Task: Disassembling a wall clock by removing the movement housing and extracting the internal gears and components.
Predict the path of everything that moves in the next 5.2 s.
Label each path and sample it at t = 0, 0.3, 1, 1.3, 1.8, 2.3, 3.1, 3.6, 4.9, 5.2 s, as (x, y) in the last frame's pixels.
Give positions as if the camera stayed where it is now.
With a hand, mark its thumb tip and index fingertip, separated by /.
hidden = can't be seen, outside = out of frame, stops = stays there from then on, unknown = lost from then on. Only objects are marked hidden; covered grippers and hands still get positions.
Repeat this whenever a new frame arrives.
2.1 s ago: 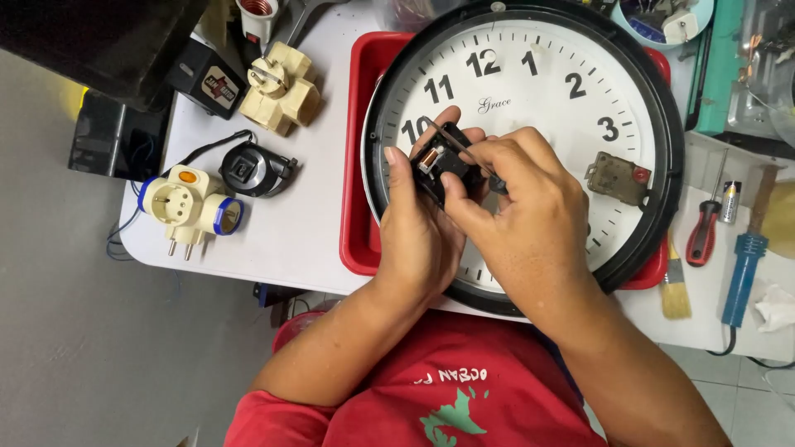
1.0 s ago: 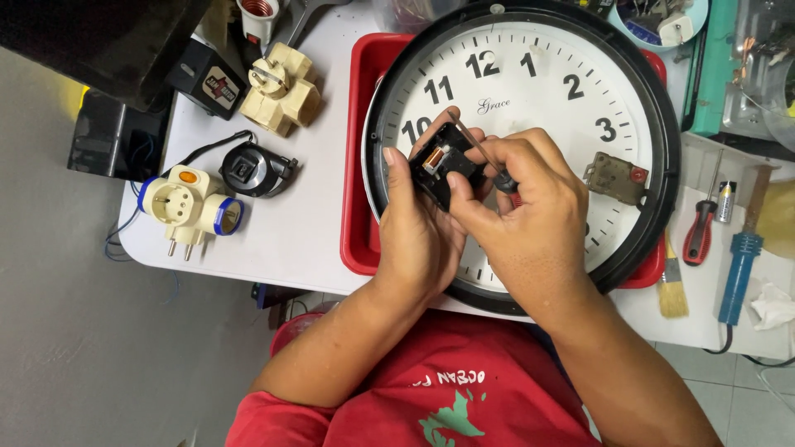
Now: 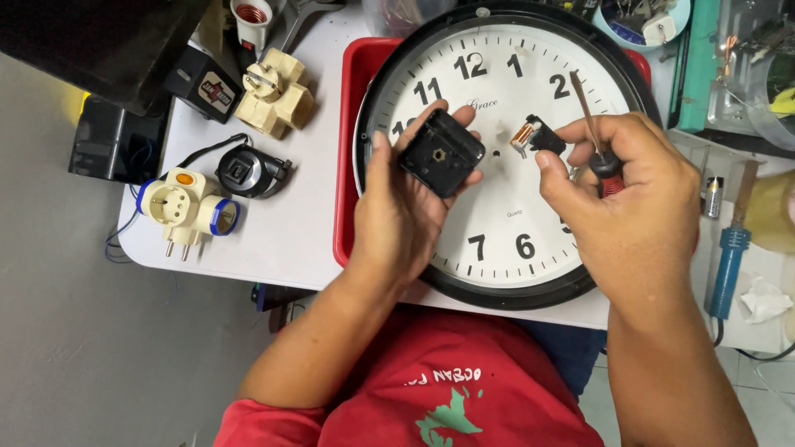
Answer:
black square movement housing: (441, 153) (420, 150) (435, 175) (433, 176) (433, 177) (430, 178) (437, 198) stops
clock mechanism with copper coil: (535, 137) (551, 140) (545, 168) (536, 174) (531, 177) (528, 173) (529, 184) (509, 210) (512, 217) (492, 207)
red and black flathead screwdriver: (599, 149) (615, 150) (598, 171) (589, 179) (582, 181) (581, 178) (582, 186) (559, 196) (589, 191) (599, 164)
left hand: (381, 133)/(443, 105) (407, 131)/(430, 105) (423, 161)/(416, 153) (420, 165)/(411, 150) (420, 167)/(415, 150) (418, 168)/(415, 151) (418, 199)/(415, 168) (491, 205)/(494, 192) (494, 203)/(492, 205) (467, 193)/(466, 194)
right hand: (550, 155)/(563, 138) (563, 158)/(576, 142) (557, 184)/(568, 171) (547, 189)/(558, 178) (540, 191)/(548, 181) (538, 189)/(547, 174) (540, 200)/(544, 184) (521, 216)/(518, 206) (559, 205)/(550, 171) (631, 178)/(617, 177)

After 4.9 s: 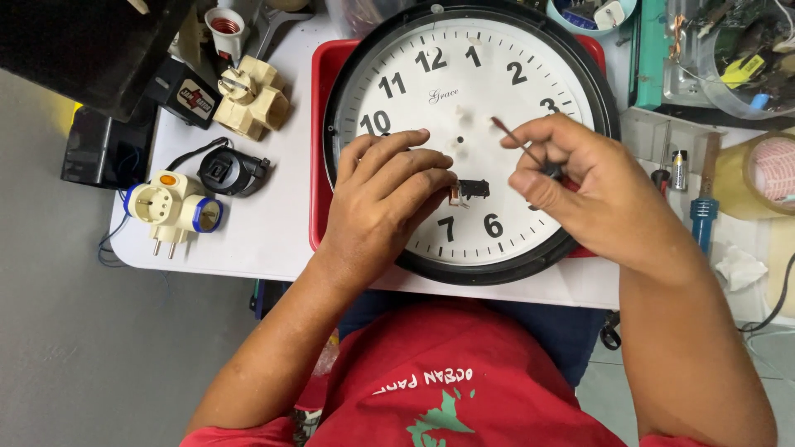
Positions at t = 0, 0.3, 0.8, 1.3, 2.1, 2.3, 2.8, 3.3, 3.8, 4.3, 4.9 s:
clock mechanism with copper coil: (467, 190) (446, 181) (431, 160) (449, 138) (481, 80) (482, 81) (475, 98) (460, 118) (456, 121) (459, 119) (461, 127)
red and black flathead screwdriver: (538, 161) (549, 137) (481, 195) (472, 197) (485, 196) (501, 197) stops
left hand: (449, 179)/(447, 181) (421, 169)/(421, 170) (414, 148)/(405, 151) (428, 125)/(420, 127) (463, 65)/(461, 70) (463, 66)/(463, 72) (461, 82)/(459, 81) (448, 116)/(434, 108) (443, 117)/(434, 109) (436, 111)/(435, 104) (437, 115)/(441, 111)
right hand: (514, 178)/(505, 148) (582, 149)/(570, 150) (501, 196)/(512, 210) (512, 192)/(504, 208) (479, 186)/(520, 177) (503, 132)/(527, 121) (499, 99)/(498, 94) (477, 121)/(472, 105) (473, 124)/(469, 107) (478, 151)/(480, 97) (475, 147)/(467, 120)

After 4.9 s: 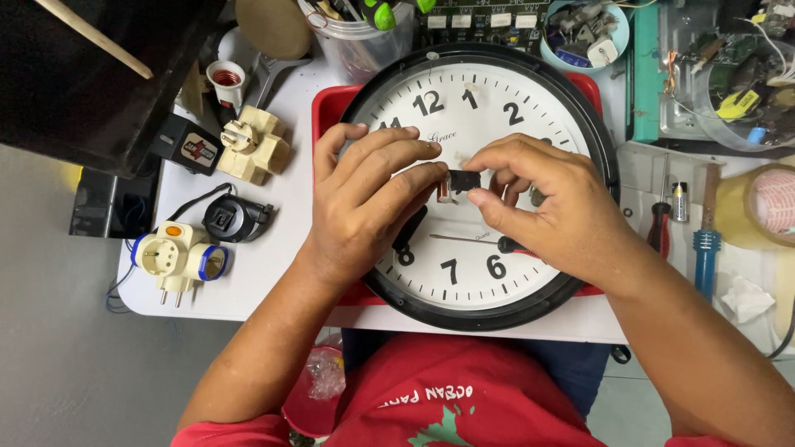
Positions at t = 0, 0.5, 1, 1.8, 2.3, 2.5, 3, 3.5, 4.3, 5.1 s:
clock mechanism with copper coil: (458, 183) (456, 181) (449, 186) (408, 167) (396, 170) (407, 169) (412, 170) (423, 168) (456, 172) (459, 176)
left hand: (435, 177)/(439, 171) (414, 181)/(427, 144) (445, 223)/(438, 170) (407, 197)/(393, 154) (396, 197)/(383, 157) (406, 199)/(395, 157) (412, 201)/(399, 159) (418, 196)/(412, 156) (448, 200)/(447, 167) (450, 205)/(448, 169)
right hand: (473, 198)/(465, 172) (471, 196)/(464, 168) (465, 199)/(458, 172) (586, 124)/(583, 101) (536, 153)/(530, 140) (488, 192)/(487, 173) (456, 194)/(455, 185) (466, 196)/(466, 192) (472, 195)/(455, 185) (472, 191)/(463, 178)

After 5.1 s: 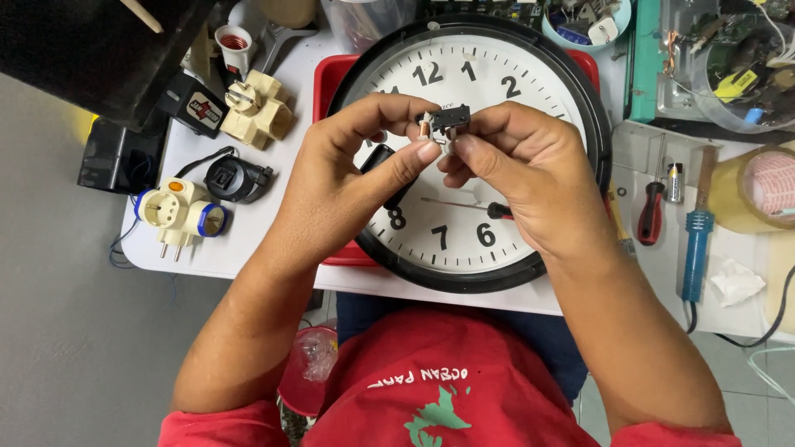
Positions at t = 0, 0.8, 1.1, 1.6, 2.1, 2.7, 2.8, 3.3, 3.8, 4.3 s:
clock mechanism with copper coil: (445, 122) (437, 115) (430, 111) (427, 111) (423, 113) (429, 108) (432, 108) (436, 106) (434, 108) (443, 120)
white plastic gear with hollow hub: hidden hidden hidden hidden hidden (500, 106) (499, 110) (482, 114) (456, 130) (451, 131)
thin white pinion shaft: (451, 135) (505, 123) (506, 109) hidden hidden (518, 138) (518, 143) (512, 148) (506, 154) (507, 164)
left hand: (434, 148)/(435, 116) (429, 142)/(427, 106) (421, 138)/(419, 105) (418, 141)/(416, 105) (410, 141)/(412, 105) (419, 135)/(420, 102) (422, 135)/(426, 102) (425, 132)/(428, 102) (425, 133)/(429, 107) (431, 139)/(438, 120)
right hand: (460, 146)/(453, 135) (511, 121)/(501, 116) (505, 117)/(501, 113) (507, 129)/(496, 122) (453, 131)/(461, 124) (507, 104)/(502, 102) (506, 106)/(495, 105) (492, 128)/(475, 114) (461, 145)/(454, 125) (462, 141)/(458, 126)

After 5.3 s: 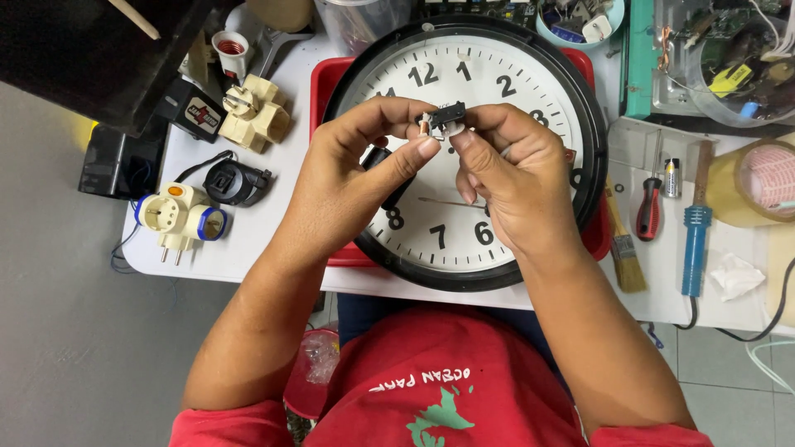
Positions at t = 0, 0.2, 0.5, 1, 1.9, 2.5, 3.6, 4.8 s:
clock mechanism with copper coil: (442, 119) (443, 119) (438, 114) (442, 122) (438, 118) (436, 118) (450, 138) (440, 152)
white plastic gear with hollow hub: (453, 129) (452, 129) (448, 140) (452, 133) hidden hidden hidden (451, 150)
left hand: (434, 145)/(434, 116) (431, 141)/(434, 118) (425, 138)/(431, 112) (435, 150)/(432, 115) (435, 151)/(425, 113) (435, 153)/(424, 111) (433, 146)/(445, 163) (456, 172)/(442, 139)
right hand: (459, 134)/(454, 125) (455, 141)/(456, 135) (457, 154)/(455, 149) (462, 133)/(466, 140) (461, 126)/(459, 135) (455, 131)/(454, 131) (453, 142)/(457, 132) (458, 137)/(461, 152)

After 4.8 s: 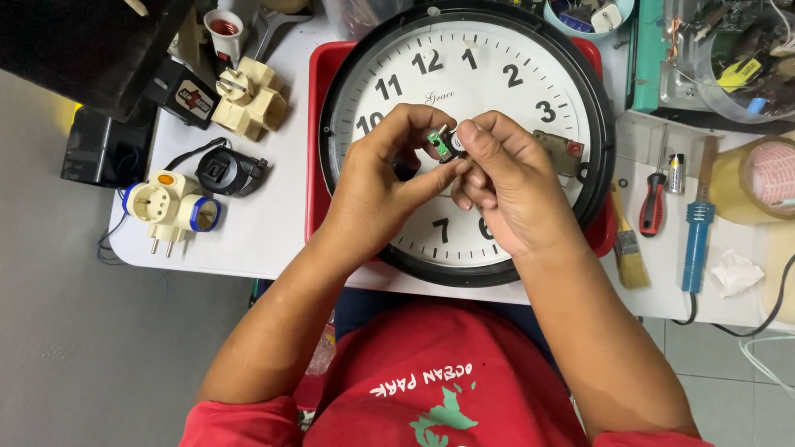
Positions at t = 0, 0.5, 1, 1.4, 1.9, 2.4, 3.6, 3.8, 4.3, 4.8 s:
clock mechanism with copper coil: (447, 144) (438, 144) (435, 141) (431, 137) (439, 140) (419, 125) (436, 135) (435, 137) stops
white plastic gear with hollow hub: (458, 142) (448, 141) (444, 138) (439, 134) (446, 137) (427, 123) (444, 132) stops
thin white pinion shaft: hidden (490, 148) (513, 132) (489, 124) (464, 143) (588, 103) (470, 136) (462, 136) (453, 138) (451, 137)
left hand: (464, 165)/(451, 130) (451, 167)/(434, 132) (448, 167)/(431, 130) (443, 161)/(427, 126) (451, 163)/(433, 132) (430, 149)/(412, 116) (446, 157)/(430, 129) stops
right hand: (467, 128)/(469, 144) (527, 103)/(480, 117) (517, 127)/(518, 115) (510, 127)/(503, 114) (474, 149)/(479, 135) (593, 104)/(619, 103) (479, 149)/(487, 141) (472, 148)/(481, 140) (462, 147)/(469, 146) (459, 147)/(467, 139)

